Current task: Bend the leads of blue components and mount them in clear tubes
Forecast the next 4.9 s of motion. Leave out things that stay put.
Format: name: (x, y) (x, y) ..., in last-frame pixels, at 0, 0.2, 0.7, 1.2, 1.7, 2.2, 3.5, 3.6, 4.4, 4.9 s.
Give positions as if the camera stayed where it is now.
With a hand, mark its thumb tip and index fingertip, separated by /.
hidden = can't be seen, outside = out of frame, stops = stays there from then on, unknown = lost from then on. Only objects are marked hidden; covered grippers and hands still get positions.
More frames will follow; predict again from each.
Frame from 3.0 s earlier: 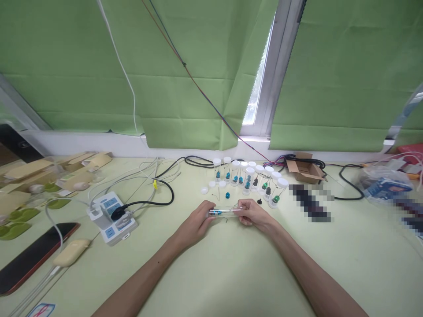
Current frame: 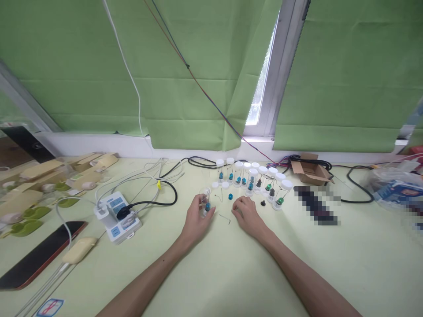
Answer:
clear tube with blue component inside: (208, 202) (207, 201) (207, 202) (208, 203) (208, 205) (208, 205) (215, 211) stops
thin metal pin: hidden hidden hidden hidden (235, 210) (235, 210) (224, 206) (224, 206) (221, 210) hidden
left hand: (212, 207)/(209, 200) (213, 207)/(209, 201) (213, 208)/(210, 200) (214, 210)/(212, 204) (214, 211)/(213, 204) (214, 211)/(213, 205) (208, 215)/(218, 205) (208, 216)/(218, 206) (210, 217)/(219, 208) (211, 215)/(217, 205)
right hand: (236, 210)/(234, 211) (236, 210)/(234, 211) (236, 209)/(233, 208) (236, 208)/(234, 211) (242, 208)/(240, 210) (242, 207)/(241, 211) (237, 207)/(228, 208) (235, 208)/(227, 207) (233, 212)/(224, 205) (234, 210)/(227, 201)

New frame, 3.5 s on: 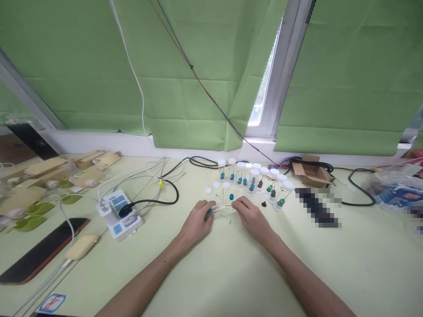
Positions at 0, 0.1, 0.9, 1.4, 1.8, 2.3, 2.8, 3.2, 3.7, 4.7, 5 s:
clear tube with blue component inside: (216, 210) (216, 210) (218, 211) (215, 211) (207, 202) (205, 204) (205, 204) (205, 203) (206, 205) (206, 206) (212, 209)
white tube cap: (226, 185) (226, 185) (226, 185) (226, 185) (226, 185) (226, 185) (226, 185) hidden hidden (237, 193) (237, 196)
left hand: (209, 215)/(219, 205) (209, 215)/(219, 206) (211, 216)/(220, 208) (212, 214)/(218, 205) (213, 206)/(212, 200) (213, 206)/(208, 205) (212, 206)/(208, 201) (212, 208)/(210, 204) (212, 208)/(210, 207) (210, 210)/(212, 208) (212, 213)/(217, 205)
right hand: (238, 207)/(229, 208) (236, 208)/(228, 207) (234, 212)/(225, 205) (235, 210)/(229, 200) (238, 206)/(234, 197) (235, 210)/(231, 203) (231, 212)/(227, 204) (225, 196)/(223, 189) (227, 191)/(223, 187) (237, 192)/(234, 187) (238, 199)/(237, 194)

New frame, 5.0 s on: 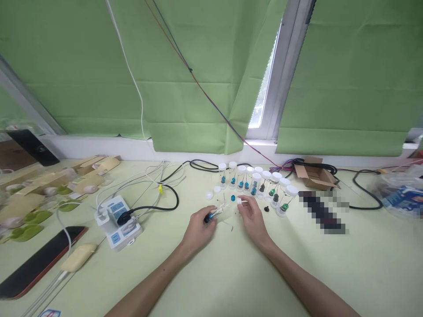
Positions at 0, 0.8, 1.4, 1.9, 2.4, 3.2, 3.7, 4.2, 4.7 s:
clear tube with blue component inside: (213, 214) (221, 220) (224, 224) (223, 223) (223, 222) (225, 224) (225, 229) stops
white tube cap: (239, 201) (235, 212) (237, 221) (236, 220) (235, 218) (240, 216) stops
left hand: (214, 219)/(219, 210) (215, 226)/(223, 215) (215, 228)/(226, 220) (215, 228)/(226, 220) (215, 228)/(226, 220) (223, 230)/(228, 217) (229, 234)/(231, 220) (228, 236)/(232, 222) (230, 231)/(233, 219)
right hand: (241, 204)/(239, 199) (235, 213)/(230, 208) (227, 223)/(229, 219) (229, 219)/(230, 219) (230, 218)/(230, 216) (233, 213)/(234, 217) (232, 217)/(236, 222) (232, 216)/(236, 224) (231, 215)/(232, 215)

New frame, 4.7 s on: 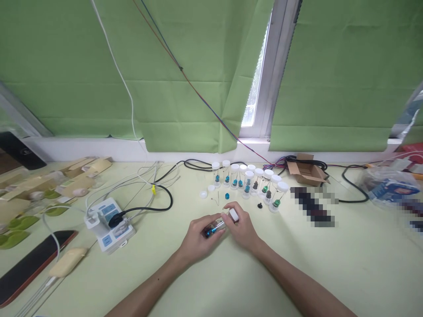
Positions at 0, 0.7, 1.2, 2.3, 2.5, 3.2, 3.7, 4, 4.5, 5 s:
clear tube with blue component inside: (217, 227) (219, 228) (220, 226) (241, 194) (239, 193) (238, 187) stops
white tube cap: (234, 215) (234, 215) (235, 214) (242, 186) (240, 185) (238, 180) (236, 176) stops
left hand: (222, 230)/(225, 217) (224, 230)/(226, 219) (224, 229)/(225, 219) (213, 217)/(213, 212) (215, 220)/(218, 220) (216, 222)/(220, 224) stops
right hand: (223, 214)/(225, 213) (224, 215)/(228, 220) (224, 213)/(228, 215) (235, 192)/(243, 197) (233, 190)/(242, 195) (234, 188)/(240, 181) (233, 186)/(241, 173) (229, 194)/(229, 185) (228, 202)/(227, 196) (228, 204)/(227, 201)

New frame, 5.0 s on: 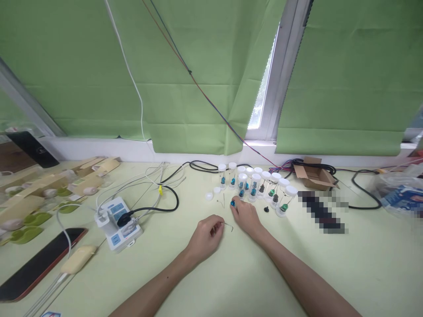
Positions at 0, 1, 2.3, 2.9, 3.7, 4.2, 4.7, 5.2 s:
small blue component: (233, 203) (221, 216) (216, 213) (213, 213) (214, 215) (219, 218) (222, 221) (228, 226)
thin metal pin: (228, 225) (228, 225) (228, 225) (228, 225) (228, 225) (233, 217) (228, 219) (229, 221)
left hand: (223, 225)/(226, 228) (220, 214)/(221, 215) (216, 211)/(217, 216) (213, 207)/(216, 214) (215, 208)/(217, 215) (219, 212)/(222, 218) (224, 217)/(226, 218) (230, 225)/(233, 223)
right hand: (233, 206)/(233, 203) (222, 220)/(218, 216) (233, 224)/(232, 221) (236, 222)/(233, 219) (239, 215)/(236, 216) (239, 215)/(236, 219) (232, 219)/(229, 222) (232, 219)/(228, 224)

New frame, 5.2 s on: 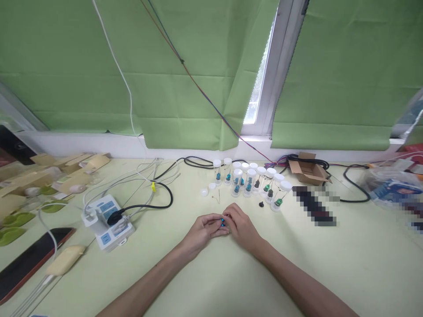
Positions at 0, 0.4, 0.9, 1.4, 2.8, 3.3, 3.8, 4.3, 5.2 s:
small blue component: (223, 223) (223, 222) (222, 222) (222, 222) (220, 220) (217, 216) stops
left hand: (224, 221)/(228, 219) (224, 220)/(227, 219) (223, 220)/(228, 221) (223, 220)/(227, 220) (221, 218)/(226, 218) (217, 215)/(220, 214) (217, 215)/(219, 210) stops

